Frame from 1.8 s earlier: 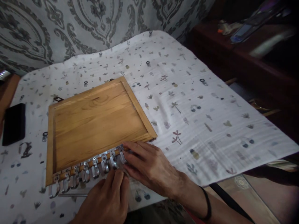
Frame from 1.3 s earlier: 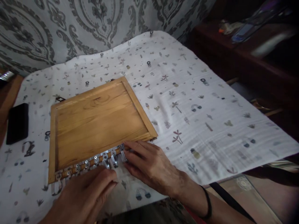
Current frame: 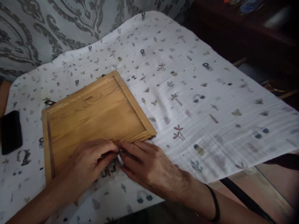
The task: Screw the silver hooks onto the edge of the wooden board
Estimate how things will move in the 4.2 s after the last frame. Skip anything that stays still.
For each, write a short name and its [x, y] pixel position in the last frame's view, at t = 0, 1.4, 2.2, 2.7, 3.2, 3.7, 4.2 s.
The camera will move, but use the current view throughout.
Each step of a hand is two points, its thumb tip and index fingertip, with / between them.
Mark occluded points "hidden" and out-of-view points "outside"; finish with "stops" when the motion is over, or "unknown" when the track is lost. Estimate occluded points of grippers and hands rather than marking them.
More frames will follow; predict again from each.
yellow and black screwdriver: hidden [70, 153] hidden hidden [68, 158] [70, 157] hidden
left hand: [114, 148]/[118, 157] [115, 149]/[125, 153] [106, 157]/[118, 153] [108, 150]/[119, 158] [110, 151]/[122, 154] [117, 150]/[118, 158] [117, 149]/[116, 158]

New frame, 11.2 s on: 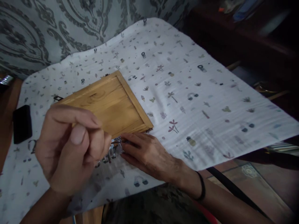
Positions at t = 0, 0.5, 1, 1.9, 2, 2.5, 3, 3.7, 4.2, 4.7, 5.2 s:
yellow and black screwdriver: hidden [62, 131] [88, 157] [88, 158] [88, 158] [84, 162] [79, 168] [94, 144] [95, 154] [87, 168] [95, 153]
left hand: [89, 122]/[86, 124] [73, 112]/[80, 120] [90, 114]/[105, 122] [81, 108]/[99, 121] [84, 108]/[104, 119] unknown

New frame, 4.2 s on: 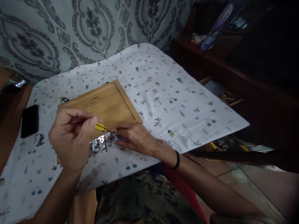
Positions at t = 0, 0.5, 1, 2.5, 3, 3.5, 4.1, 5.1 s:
yellow and black screwdriver: [100, 128] [99, 124] [101, 125] [108, 122] [104, 124] stops
left hand: [95, 115]/[88, 118] [91, 109]/[96, 109] [103, 112]/[110, 115] [112, 123]/[110, 120] [106, 124]/[113, 115] [101, 124]/[107, 114] [102, 125]/[108, 116] [102, 124]/[111, 115]

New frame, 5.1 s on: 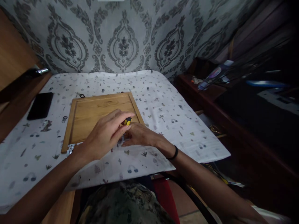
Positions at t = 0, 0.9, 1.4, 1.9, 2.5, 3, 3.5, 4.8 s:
left hand: [128, 123]/[136, 118] [134, 125]/[137, 120] [128, 123]/[130, 118] [126, 119]/[129, 116] [136, 110]/[134, 114] [135, 106]/[132, 107] [142, 113]/[144, 114] [149, 105]/[148, 116]

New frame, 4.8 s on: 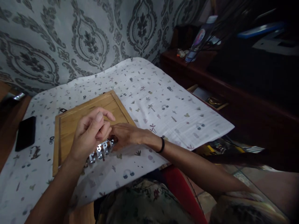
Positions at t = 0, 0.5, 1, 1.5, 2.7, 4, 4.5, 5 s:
yellow and black screwdriver: hidden [97, 132] [91, 136] [88, 136] [101, 132] [98, 130] stops
left hand: [104, 109]/[113, 120] [100, 107]/[107, 119] [86, 113]/[96, 126] [82, 114]/[94, 126] [106, 110]/[111, 113] [95, 106]/[108, 104] [96, 142]/[107, 141] [101, 145]/[112, 143]
right hand: [111, 152]/[113, 144] [111, 152]/[114, 144] [111, 152]/[112, 142] [111, 152]/[113, 143] [111, 152]/[116, 142] [94, 134]/[89, 121] [95, 130]/[88, 116] [95, 131]/[89, 117]

